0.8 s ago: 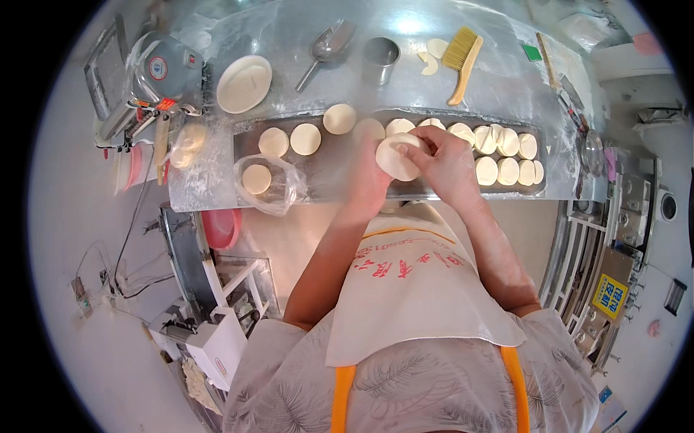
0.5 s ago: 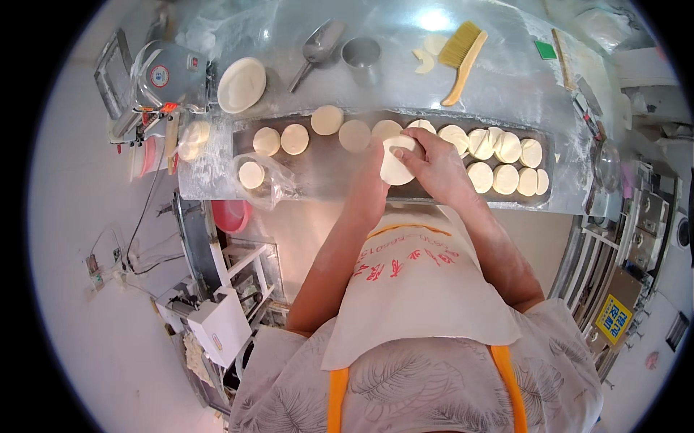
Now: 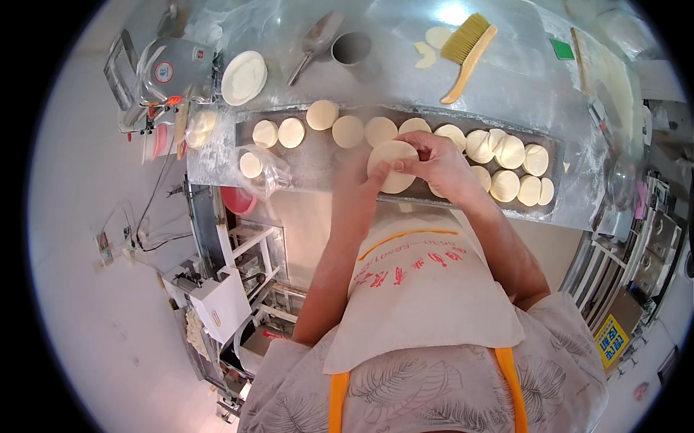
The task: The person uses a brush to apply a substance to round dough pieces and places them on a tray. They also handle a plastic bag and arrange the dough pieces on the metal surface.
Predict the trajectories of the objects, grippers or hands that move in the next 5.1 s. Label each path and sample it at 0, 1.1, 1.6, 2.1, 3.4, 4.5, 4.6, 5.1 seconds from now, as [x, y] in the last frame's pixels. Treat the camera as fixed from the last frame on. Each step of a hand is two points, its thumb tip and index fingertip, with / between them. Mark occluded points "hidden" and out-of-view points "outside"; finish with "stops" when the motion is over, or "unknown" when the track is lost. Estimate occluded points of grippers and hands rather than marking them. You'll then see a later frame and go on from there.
stack of round dough wrappers: [391, 167] [368, 159] [337, 149] [329, 128] [299, 119] [277, 137] [289, 127] [288, 132]
wooden brush with yellow bristles: [470, 52] [467, 51] [499, 58] [405, 147] [331, 197] [393, 121] [393, 121] [385, 123]
left hand: [387, 162]/[383, 155] [335, 132]/[363, 131] [311, 119]/[331, 120] [311, 103]/[332, 91] [271, 103]/[286, 97] [255, 112]/[263, 112] [259, 108]/[268, 107] [270, 106]/[283, 104]
right hand: [399, 161]/[397, 146] [434, 87]/[437, 93] [494, 72]/[494, 77] [433, 194]/[433, 199] [355, 266]/[363, 242] [394, 221]/[400, 199] [393, 224]/[400, 202] [384, 228]/[391, 203]

